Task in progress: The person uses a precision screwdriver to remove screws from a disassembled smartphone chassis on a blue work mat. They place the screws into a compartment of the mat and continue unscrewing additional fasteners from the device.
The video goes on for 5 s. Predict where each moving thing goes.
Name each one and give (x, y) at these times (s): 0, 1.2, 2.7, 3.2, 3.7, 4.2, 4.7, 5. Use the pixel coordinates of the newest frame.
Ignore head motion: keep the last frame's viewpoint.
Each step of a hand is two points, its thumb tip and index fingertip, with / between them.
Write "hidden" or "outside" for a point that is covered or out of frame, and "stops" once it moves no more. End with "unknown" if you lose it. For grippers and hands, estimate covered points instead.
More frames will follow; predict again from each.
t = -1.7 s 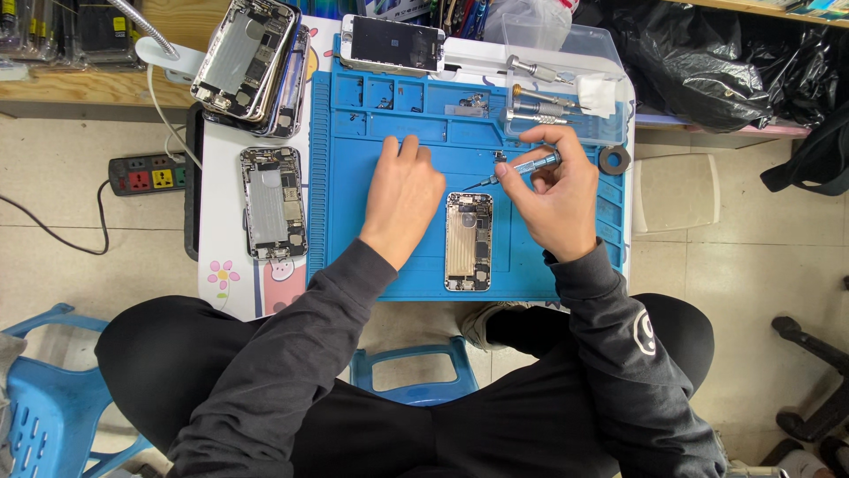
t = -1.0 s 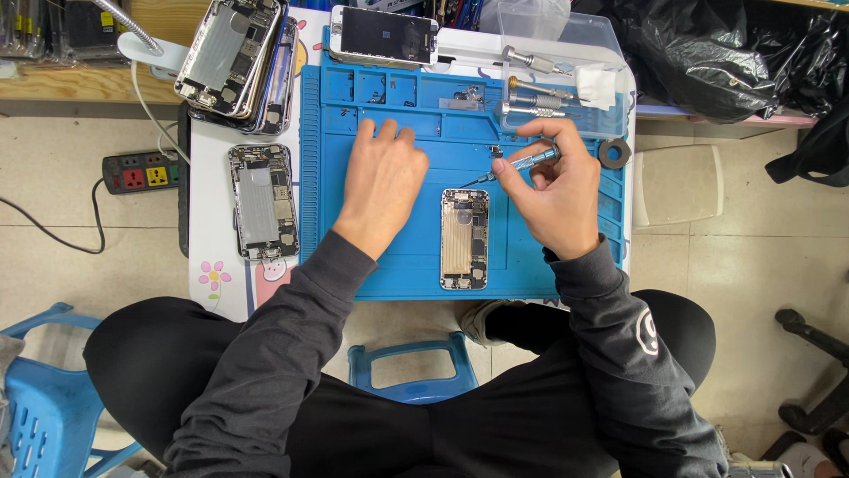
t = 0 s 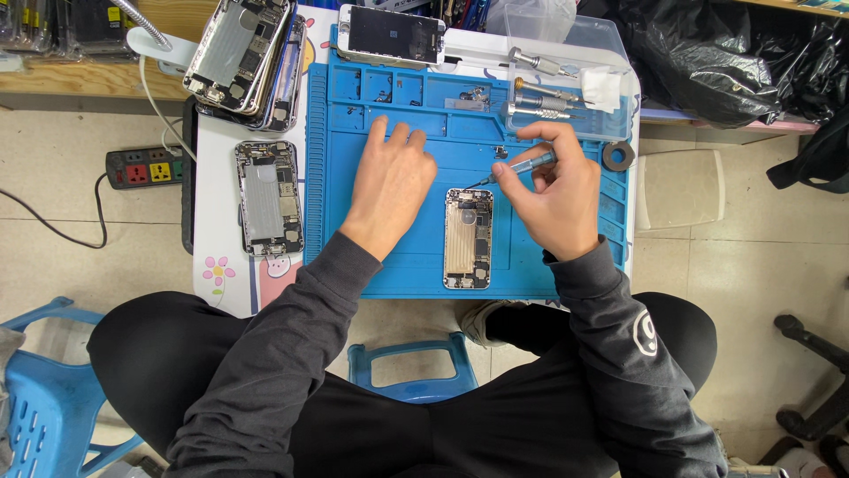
blue precision screwdriver: (516, 169) (478, 183) (459, 174) (461, 170) (467, 181) (470, 179) stops
left hand: (408, 172)/(413, 172) (470, 247)/(453, 206) stops
right hand: (502, 164)/(522, 138) (459, 177)/(472, 168) (456, 172)/(456, 169) (459, 166)/(456, 162) (461, 172)/(453, 167) (460, 170)/(456, 162) stops

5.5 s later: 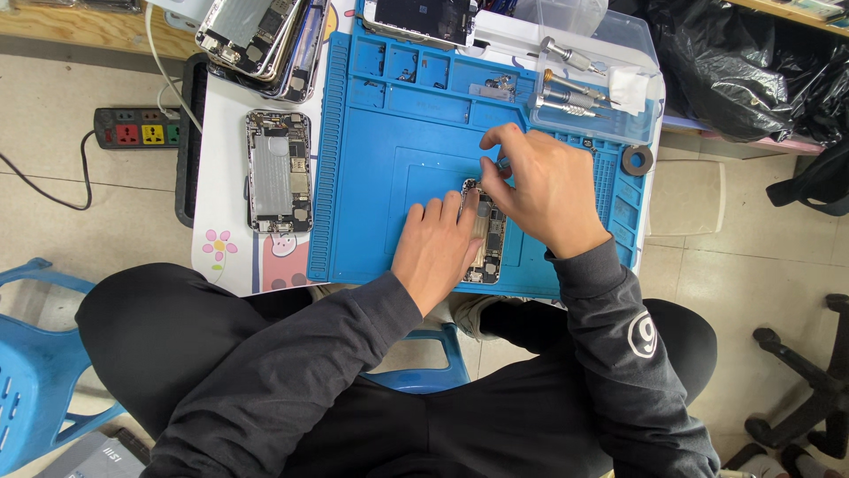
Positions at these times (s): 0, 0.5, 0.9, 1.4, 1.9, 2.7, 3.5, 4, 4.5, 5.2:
blue precision screwdriver: (503, 167) (503, 171) (472, 168) hidden hidden (485, 167) (485, 166) (484, 169) (496, 177) (515, 168)
left hand: (485, 240)/(474, 192) (485, 241)/(472, 191) (485, 240)/(470, 194) (484, 239)/(471, 193) (484, 240)/(471, 194) (484, 240)/(474, 190) (485, 240)/(474, 192) (484, 241)/(474, 193) (485, 240)/(473, 193) (458, 216)/(455, 201)
right hand: (488, 156)/(488, 147) (487, 158)/(486, 149) (477, 162)/(480, 162) (478, 169)/(472, 154) (486, 175)/(479, 153) (488, 176)/(485, 162) (487, 173)/(487, 165) (480, 180)/(482, 165) (487, 179)/(489, 159) (505, 171)/(509, 152)

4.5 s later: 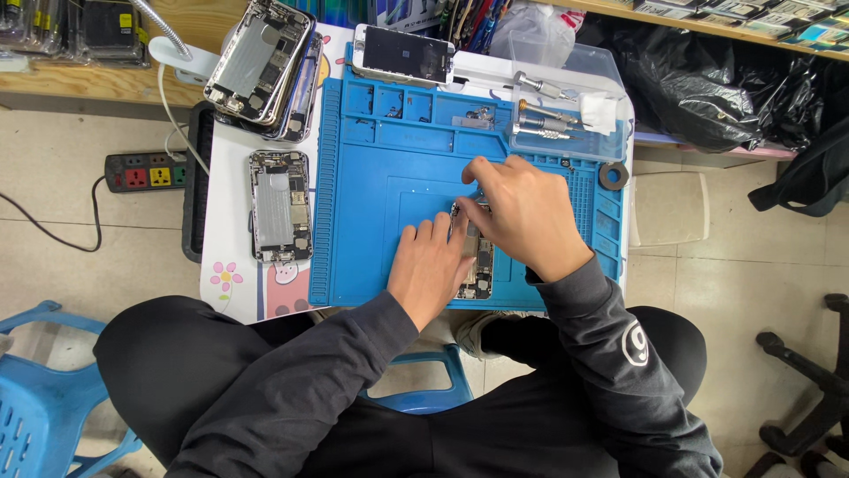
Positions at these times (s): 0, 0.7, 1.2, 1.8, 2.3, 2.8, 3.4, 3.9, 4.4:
blue precision screwdriver: (480, 199) (496, 190) (518, 195) (518, 195) (517, 196) (540, 186) (559, 182) (556, 183) (550, 182)
left hand: (476, 258)/(462, 215) (449, 237)/(445, 223) (453, 208)/(453, 209) (456, 207)/(458, 208) (456, 208)/(456, 211) (438, 199)/(440, 205) (438, 185)/(435, 196) (428, 179)/(427, 188) (420, 220)/(412, 217)
right hand: (472, 201)/(472, 183) (487, 193)/(489, 176) (512, 187)/(528, 178) (512, 187)/(527, 179) (509, 188)/(524, 178) (531, 177)/(546, 167) (547, 175)/(563, 161) (546, 175)/(560, 161) (530, 177)/(547, 172)

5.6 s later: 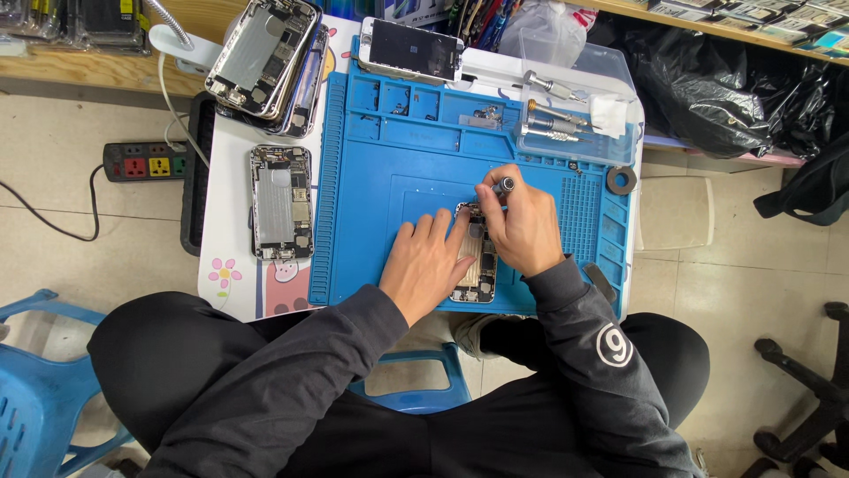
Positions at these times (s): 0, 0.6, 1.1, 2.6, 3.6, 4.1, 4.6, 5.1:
blue precision screwdriver: (500, 189) (495, 189) (490, 187) (491, 196) stops
right hand: (481, 188)/(487, 193) (475, 187)/(483, 189) (474, 176)/(489, 185) (483, 188)/(479, 180) (478, 188)/(478, 174) (478, 187)/(483, 174) (483, 198)/(476, 184) (485, 204)/(479, 190)

